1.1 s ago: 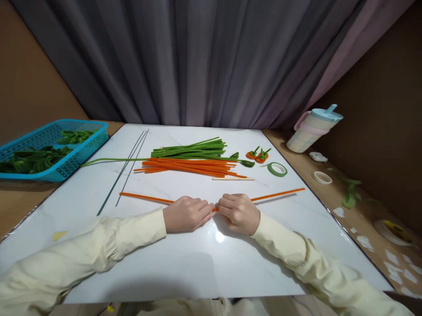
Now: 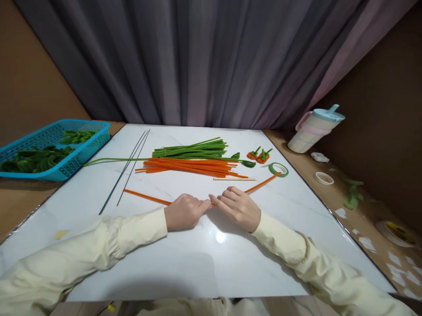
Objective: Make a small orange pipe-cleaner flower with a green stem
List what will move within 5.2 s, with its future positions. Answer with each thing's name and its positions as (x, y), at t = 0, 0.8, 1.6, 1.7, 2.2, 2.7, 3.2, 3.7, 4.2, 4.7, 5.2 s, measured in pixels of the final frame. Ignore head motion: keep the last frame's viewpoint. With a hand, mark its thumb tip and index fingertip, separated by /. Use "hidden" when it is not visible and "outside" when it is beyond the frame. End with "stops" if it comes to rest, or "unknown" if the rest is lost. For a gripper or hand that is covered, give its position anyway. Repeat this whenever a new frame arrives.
left hand: (202, 207)/(208, 206) (209, 206)/(208, 206) (210, 208)/(206, 208) (210, 207)/(206, 207) (209, 205)/(204, 206) (207, 206)/(205, 207) (204, 206)/(206, 206) (208, 205)/(204, 207) stops
right hand: (217, 202)/(211, 200) (220, 199)/(215, 201) (221, 199)/(222, 208) (222, 196)/(220, 202) (219, 197)/(217, 199) (217, 200)/(221, 206) (218, 202)/(220, 208) (216, 199)/(215, 200) (218, 202)/(210, 198) (222, 201)/(217, 202) (222, 199)/(214, 197)

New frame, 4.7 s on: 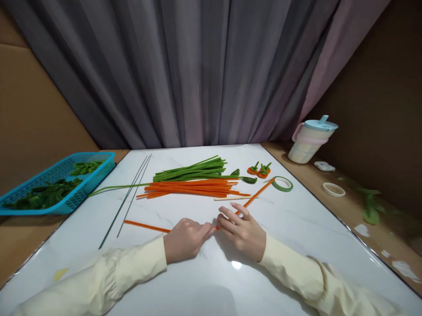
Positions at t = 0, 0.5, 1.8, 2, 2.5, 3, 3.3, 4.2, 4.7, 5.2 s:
long orange pipe cleaner: (216, 228) (214, 227) (215, 227) (216, 229) (214, 232) (213, 230) (215, 234) (209, 214) stops
thin wooden stick: (235, 198) (235, 198) (235, 198) (235, 198) (235, 198) (235, 198) (232, 199) (251, 196) (228, 238) (231, 238)
left hand: (210, 232)/(207, 235) (210, 231)/(207, 234) (209, 232)/(206, 235) (209, 232)/(205, 235) (210, 232)/(205, 235) (212, 233)/(207, 235) (210, 236)/(209, 237) (205, 216)/(208, 218) (208, 214)/(206, 209) (207, 218)/(207, 215)
right hand: (222, 226)/(218, 226) (222, 224)/(214, 221) (220, 219)/(219, 220) (221, 225)/(222, 227) (218, 231)/(225, 236) (230, 219)/(219, 213) (234, 203)/(225, 199) (249, 197)/(237, 183) (215, 215)/(204, 210) (216, 213)/(214, 226)

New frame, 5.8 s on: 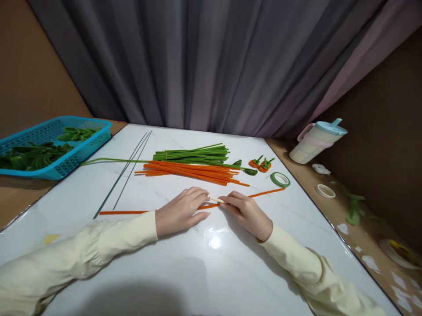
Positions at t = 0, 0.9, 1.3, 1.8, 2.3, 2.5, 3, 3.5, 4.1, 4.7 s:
thin wooden stick: (224, 204) (216, 215) (215, 219) (217, 220) (213, 213) (212, 211) (212, 210) (224, 209) (221, 210) (219, 214)
left hand: (208, 213)/(212, 204) (198, 212)/(214, 203) (199, 215)/(215, 207) (208, 228)/(216, 208) (210, 233)/(222, 208) (210, 235)/(219, 205) (209, 234)/(212, 199) (209, 237)/(219, 202) stops
right hand: (223, 202)/(217, 201) (213, 213)/(215, 213) (216, 218)/(215, 218) (214, 221)/(217, 195) (210, 242)/(209, 202) (210, 238)/(204, 205) (212, 231)/(205, 205) (227, 214)/(218, 196) (224, 216)/(216, 197) (212, 224)/(215, 197)

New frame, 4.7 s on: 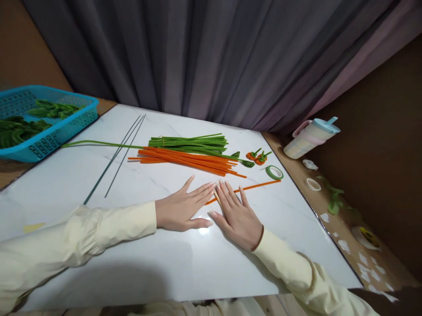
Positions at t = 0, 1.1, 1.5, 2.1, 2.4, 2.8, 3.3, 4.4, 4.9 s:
thin wooden stick: (220, 204) (216, 201) (216, 200) (215, 201) (214, 200) (212, 199) hidden hidden (215, 203)
left hand: (210, 226)/(219, 193) (206, 217)/(216, 205) (205, 216)/(213, 202) (205, 214)/(213, 203) (205, 214)/(212, 203) (205, 212)/(211, 203) (205, 209)/(211, 198) (210, 222)/(214, 199) (211, 225)/(214, 200)

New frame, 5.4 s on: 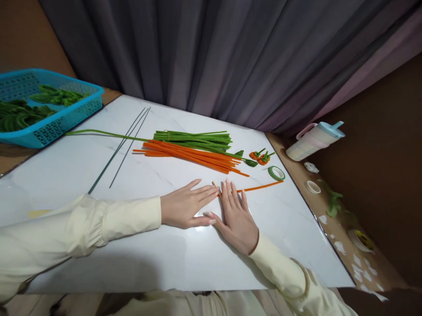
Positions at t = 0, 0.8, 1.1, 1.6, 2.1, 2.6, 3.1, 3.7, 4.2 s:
thin wooden stick: (220, 197) (224, 196) (225, 195) (233, 190) (258, 169) (262, 166) stops
left hand: (213, 223)/(220, 195) (214, 225)/(223, 194) (214, 225)/(223, 194) (213, 222)/(221, 195) (212, 219)/(221, 195) stops
right hand: (209, 212)/(221, 183) (217, 209)/(222, 184) (221, 205)/(223, 185) (243, 200)/(232, 187) (261, 169)/(257, 168) (259, 166)/(254, 166) (258, 166)/(252, 164) (258, 166)/(252, 162) (260, 169)/(249, 164)

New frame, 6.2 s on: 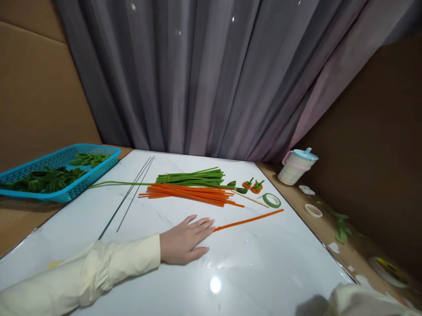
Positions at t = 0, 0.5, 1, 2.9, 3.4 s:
long orange pipe cleaner: (216, 229) (215, 229) (202, 239) outside hidden
thin wooden stick: (251, 200) (251, 200) (251, 200) (251, 200) (257, 208)
left hand: (208, 251)/(217, 230) (207, 252)/(217, 231) (207, 244)/(200, 238) (249, 189)/(246, 190) (250, 200)/(251, 201)

